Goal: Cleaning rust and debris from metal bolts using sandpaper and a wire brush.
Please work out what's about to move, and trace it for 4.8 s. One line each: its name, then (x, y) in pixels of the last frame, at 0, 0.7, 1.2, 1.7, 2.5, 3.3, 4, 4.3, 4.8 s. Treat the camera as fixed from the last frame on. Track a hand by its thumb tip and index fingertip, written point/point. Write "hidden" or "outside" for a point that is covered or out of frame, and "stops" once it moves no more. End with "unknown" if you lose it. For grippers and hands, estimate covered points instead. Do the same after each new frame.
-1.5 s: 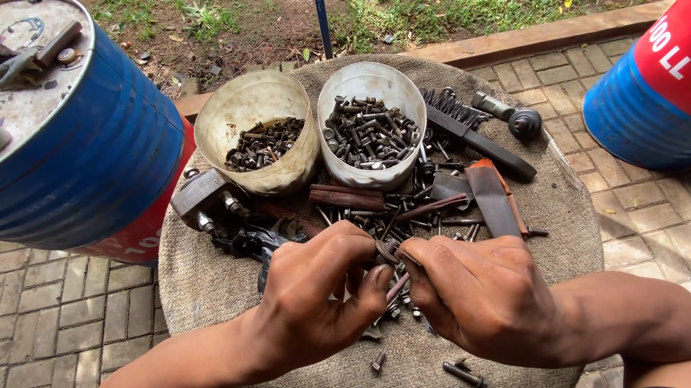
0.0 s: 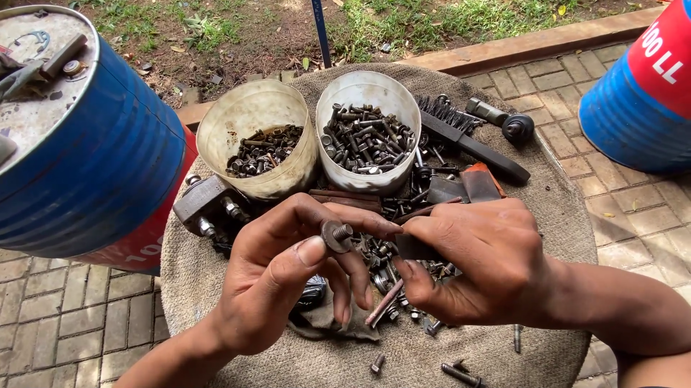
short bolt with wide washer: (338, 235) (326, 237) (365, 251) (371, 255) (379, 265) stops
small folded dark sandpaper piece: (415, 247) (417, 236) (409, 269) (410, 269) (406, 274) (407, 274) (401, 268) (407, 270) (407, 271)
left hand: (317, 243)/(342, 241) (306, 248)/(328, 246) (357, 263)/(352, 253) (364, 268)/(359, 258) (374, 277)/(366, 266) (374, 286)/(366, 263) (380, 291)/(368, 265) (376, 290)/(361, 264) (376, 290)/(361, 264)
right hand: (403, 256)/(407, 237) (426, 242)/(403, 246) (401, 287)/(385, 255) (405, 289)/(388, 251) (407, 291)/(394, 262) (411, 293)/(394, 265) (407, 287)/(394, 268) (407, 289)/(398, 273) (407, 289)/(398, 273)

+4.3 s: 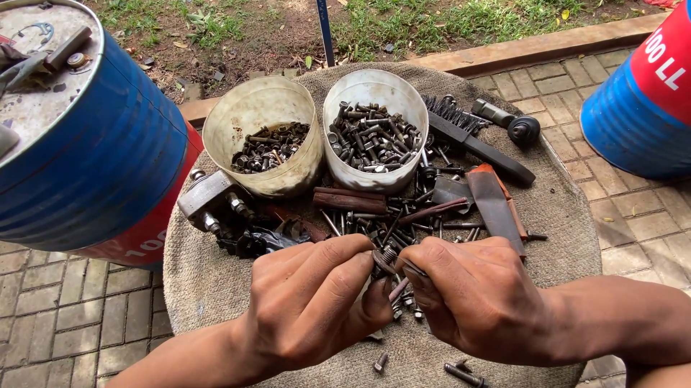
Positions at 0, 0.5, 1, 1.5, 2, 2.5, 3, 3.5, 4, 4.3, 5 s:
short bolt with wide washer: (384, 260) (384, 261) (385, 264) (388, 260) (387, 267) (386, 271) (386, 272) (389, 264) (390, 260) (380, 274) (365, 264)
small folded dark sandpaper piece: (413, 268) (413, 270) (414, 272) (413, 270) (417, 278) (412, 282) (411, 283) (411, 278) (412, 265) (429, 268) (430, 262)
left hand: (384, 287)/(369, 261) (384, 287)/(369, 260) (384, 281)/(369, 260) (387, 277)/(375, 257) (390, 293)/(373, 268) (386, 293)/(373, 268) (387, 288)/(375, 277) (386, 288)/(373, 266) (381, 288)/(375, 265) (381, 291)/(378, 267) (356, 288)/(365, 262)
right hand: (414, 287)/(405, 271) (414, 287)/(404, 271) (416, 287)/(404, 270) (413, 286)/(404, 265) (415, 294)/(402, 279) (415, 302)/(396, 275) (410, 293)/(402, 272) (415, 290)/(404, 278) (412, 282)/(408, 285) (421, 293)/(413, 257) (416, 277)/(419, 253)

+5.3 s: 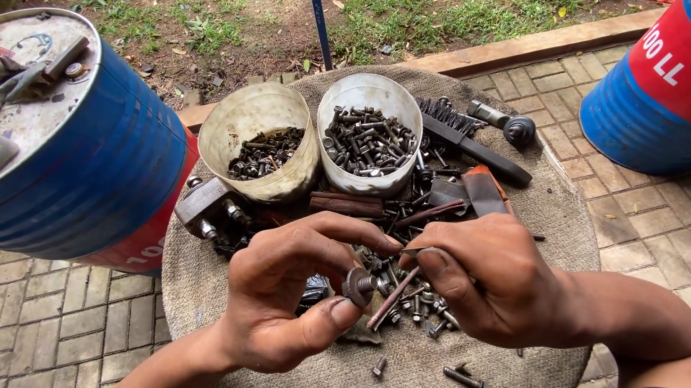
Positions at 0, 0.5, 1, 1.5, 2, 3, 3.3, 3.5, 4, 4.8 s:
short bolt with wide washer: (361, 286) (370, 266) (375, 273) (375, 277) (381, 275) (367, 285) (371, 292) (369, 289) (376, 270) (379, 269)
small folded dark sandpaper piece: (411, 255) (413, 283) hidden hidden hidden (418, 249) (414, 248) (417, 247) (414, 274) (411, 284)
left hand: (347, 305)/(362, 276) (370, 274)/(358, 262) (374, 289)/(365, 268) (374, 296)/(365, 274) (379, 297)/(370, 272) (367, 304)/(361, 279) (364, 306)/(369, 281) (364, 306)/(365, 284) (378, 276)/(368, 265) (379, 289)/(367, 268)
right hand: (430, 263)/(408, 262) (403, 286)/(392, 265) (403, 298)/(394, 281) (403, 298)/(400, 291) (403, 292)/(409, 292) (421, 264)/(424, 280) (417, 263)/(432, 279) (421, 260)/(436, 285) (417, 289)/(389, 268) (409, 305)/(392, 284)

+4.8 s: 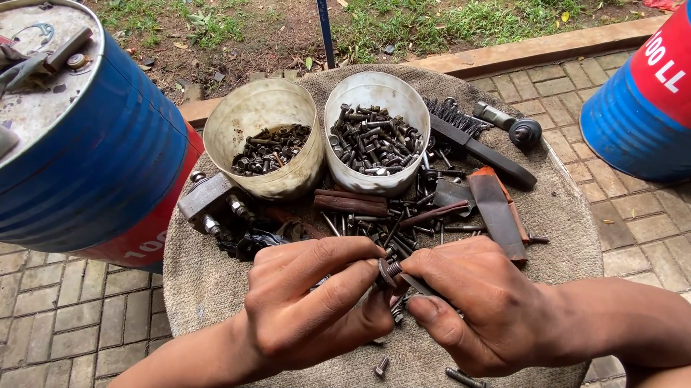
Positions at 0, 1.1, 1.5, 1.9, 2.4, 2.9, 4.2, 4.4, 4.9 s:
small folded dark sandpaper piece: (419, 286) (410, 263) (412, 265) (412, 264) (414, 265) (427, 242) (450, 265) (452, 265) (460, 270)
left hand: (389, 291)/(376, 268) (397, 290)/(380, 263) (399, 294)/(379, 266) (394, 288)/(371, 264) (392, 298)/(371, 279) (386, 293)/(376, 270) (385, 267)/(376, 259) (390, 273)/(381, 251) (385, 290)/(388, 270)
right hand: (418, 307)/(398, 285) (409, 281)/(416, 285) (410, 283)/(409, 281) (409, 278)/(406, 276) (410, 279)/(409, 280) (424, 251)/(405, 266) (413, 284)/(410, 257) (407, 269)/(402, 256) (413, 280)/(405, 258)

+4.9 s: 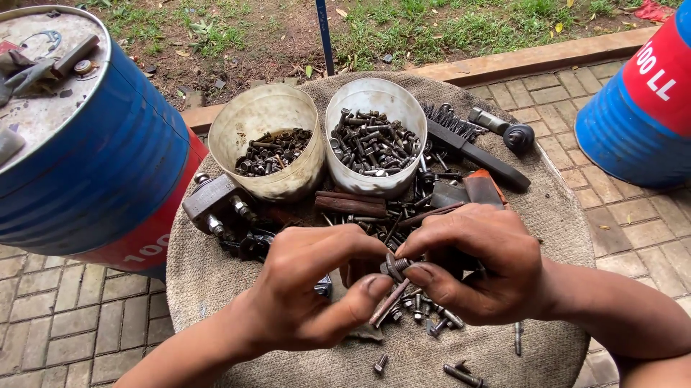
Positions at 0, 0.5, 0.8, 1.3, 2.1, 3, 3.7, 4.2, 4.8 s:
short bolt with wide washer: (395, 265) (382, 252) (382, 254) (379, 257) (384, 264) (380, 264) (383, 267) stops
small folded dark sandpaper piece: (453, 262) (440, 280) (421, 283) (419, 274) (426, 281) (430, 281) (430, 283) (425, 281) (424, 283)
left hand: (384, 280)/(386, 262) (370, 265)/(373, 258) (373, 264)/(373, 261) (374, 266)/(369, 259) (373, 273)/(379, 268) (376, 275)/(367, 258) (382, 278)/(376, 268) (383, 275)/(372, 261) (387, 289)/(371, 268)
right hand: (409, 272)/(402, 251) (430, 306)/(424, 281) (403, 305)/(415, 287) (398, 301)/(394, 263) (402, 311)/(403, 269) (404, 309)/(404, 272) (405, 316)/(408, 272) (400, 310)/(403, 278) (397, 311)/(406, 284)

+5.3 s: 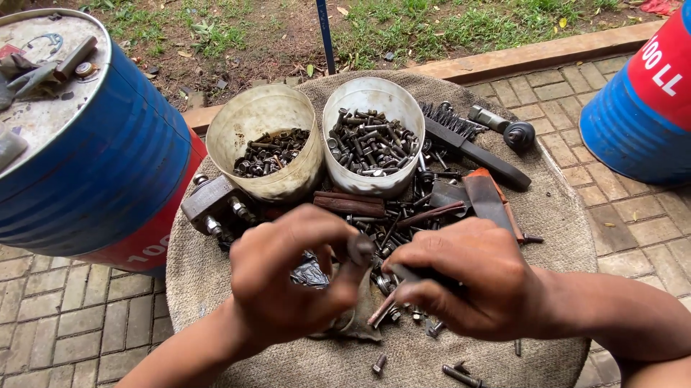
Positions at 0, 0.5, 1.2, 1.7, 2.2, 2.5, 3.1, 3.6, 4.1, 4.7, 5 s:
short bolt with wide washer: (362, 249) (362, 237) (359, 247) (372, 251) (372, 251) (372, 258) (376, 263) stops
small folded dark sandpaper piece: (419, 277) (420, 228) (428, 236) (411, 262) (407, 263) (406, 263) (409, 276) (408, 277) (409, 280) (415, 276) (413, 275)
left hand: (363, 248)/(356, 244) (356, 256)/(368, 237) (357, 260)/(358, 244) (367, 259)/(361, 243) (372, 258)/(361, 252) (381, 272)/(361, 254) (381, 272)/(360, 259) (378, 276)/(364, 259) (379, 273)/(368, 259) (379, 270)/(365, 263) (379, 273)/(368, 257)
right hand: (399, 298)/(389, 265) (433, 232)/(436, 261) (453, 239)/(420, 253) (405, 283)/(400, 258) (397, 282)/(400, 263) (391, 285)/(402, 262) (411, 295)/(399, 277) (403, 299)/(400, 271) (397, 303)/(401, 271) (403, 300)/(403, 274) (398, 299)/(404, 285)

